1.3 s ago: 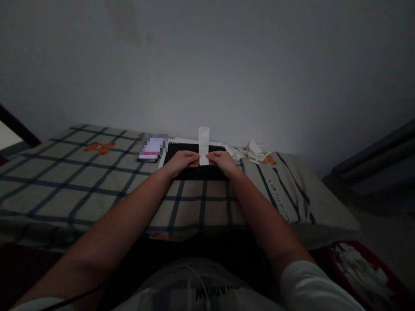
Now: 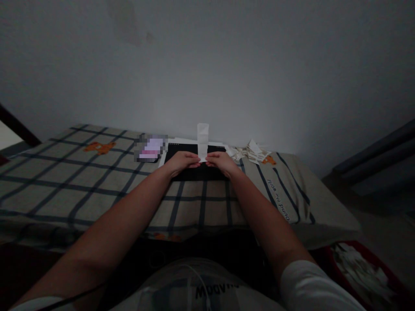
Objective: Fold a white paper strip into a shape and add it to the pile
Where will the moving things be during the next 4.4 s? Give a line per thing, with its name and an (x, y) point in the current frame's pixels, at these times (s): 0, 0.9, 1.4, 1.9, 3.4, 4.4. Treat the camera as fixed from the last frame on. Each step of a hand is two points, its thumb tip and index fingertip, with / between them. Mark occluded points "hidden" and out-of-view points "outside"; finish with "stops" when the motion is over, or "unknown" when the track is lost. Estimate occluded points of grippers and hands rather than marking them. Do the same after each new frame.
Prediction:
white paper strip: (203, 143) (205, 148) (203, 150) (202, 155) (201, 165) (203, 161)

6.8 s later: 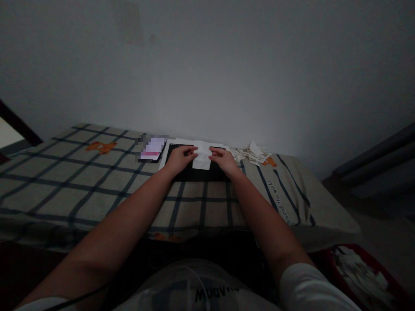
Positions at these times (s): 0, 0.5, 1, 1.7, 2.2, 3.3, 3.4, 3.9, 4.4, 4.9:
white paper strip: (202, 155) (202, 158) (201, 165) (204, 157) (202, 162) (196, 159) (196, 159) (201, 160) (200, 163) (201, 164)
left hand: (198, 155)/(197, 148) (199, 153)/(197, 153) (201, 157)/(200, 157) (200, 156)/(198, 160) (198, 155)/(198, 156) (194, 152)/(194, 153) (195, 153)/(195, 153) (197, 157)/(200, 154) (197, 160)/(201, 155) (197, 162)/(202, 157)
right hand: (210, 157)/(209, 149) (210, 153)/(209, 153) (206, 158)/(204, 157) (210, 154)/(208, 155) (207, 158)/(205, 156) (204, 165)/(200, 160) (204, 163)/(200, 162) (207, 163)/(204, 158) (208, 159)/(205, 159) (210, 157)/(209, 156)

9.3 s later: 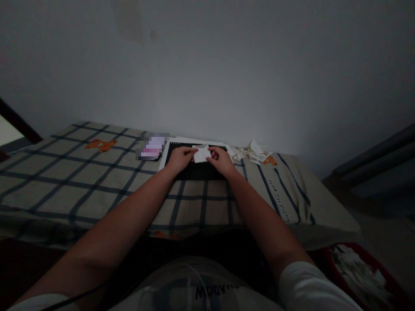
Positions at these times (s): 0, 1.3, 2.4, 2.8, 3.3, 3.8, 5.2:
right hand: (208, 159)/(207, 150) (212, 154)/(210, 154) (208, 158)/(207, 156) (205, 158)/(203, 154) (204, 159)/(202, 158) stops

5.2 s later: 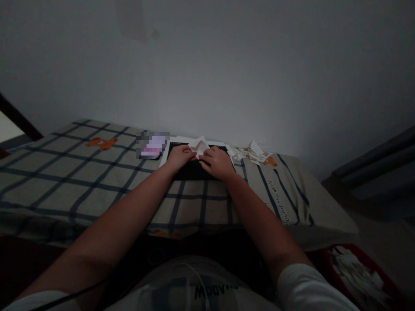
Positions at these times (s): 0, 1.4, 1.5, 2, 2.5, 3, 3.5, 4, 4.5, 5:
left hand: (198, 154)/(197, 152) (198, 152)/(196, 143) (197, 152)/(192, 139) (196, 150)/(194, 145) (197, 152)/(195, 145) (197, 151)/(195, 147) (198, 153)/(198, 151) (199, 151)/(199, 153) stops
right hand: (201, 162)/(199, 158) (210, 152)/(213, 145) (210, 152)/(213, 143) (207, 151)/(206, 148) (210, 153)/(208, 149) (210, 155)/(211, 149) (210, 154)/(211, 148) (212, 153)/(212, 151) (212, 153)/(211, 154) (213, 152)/(215, 156)

